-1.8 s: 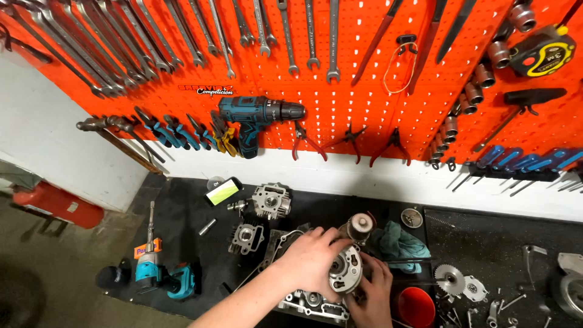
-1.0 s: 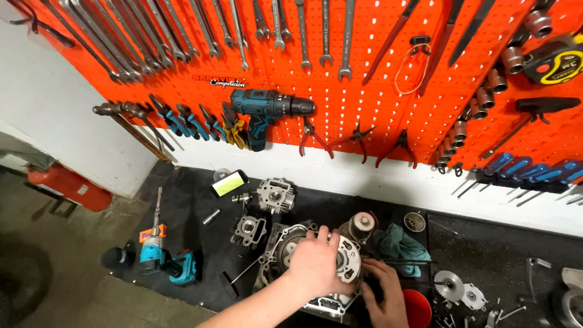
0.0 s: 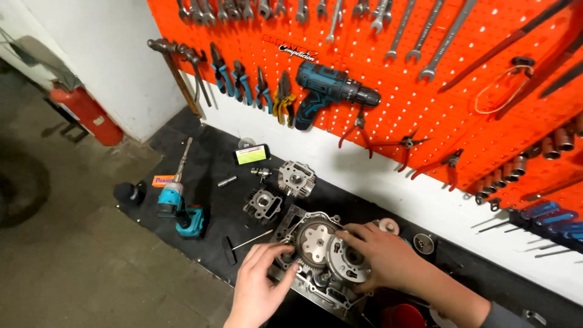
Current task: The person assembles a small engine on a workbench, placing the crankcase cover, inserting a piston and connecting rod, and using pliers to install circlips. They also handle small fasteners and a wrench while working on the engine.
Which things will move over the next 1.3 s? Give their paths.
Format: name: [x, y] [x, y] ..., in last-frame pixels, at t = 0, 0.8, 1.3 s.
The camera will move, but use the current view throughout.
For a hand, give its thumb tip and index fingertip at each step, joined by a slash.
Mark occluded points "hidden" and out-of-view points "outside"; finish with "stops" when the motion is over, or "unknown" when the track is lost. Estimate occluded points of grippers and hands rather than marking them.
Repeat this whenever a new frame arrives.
left hand: [295, 265]/[288, 249] [298, 290]/[295, 271] [349, 283]/[339, 251]
right hand: [359, 293]/[335, 233] [355, 292]/[336, 229] [349, 291]/[347, 225]

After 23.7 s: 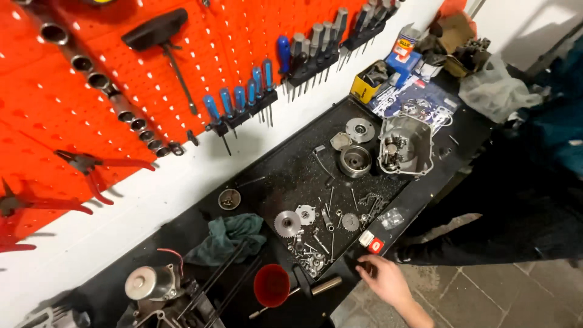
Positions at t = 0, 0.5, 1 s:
small metal fastener: hidden [360, 271] [360, 294]
right hand: [359, 268]/[361, 259] [353, 277]/[352, 268] [352, 301]/[350, 293]

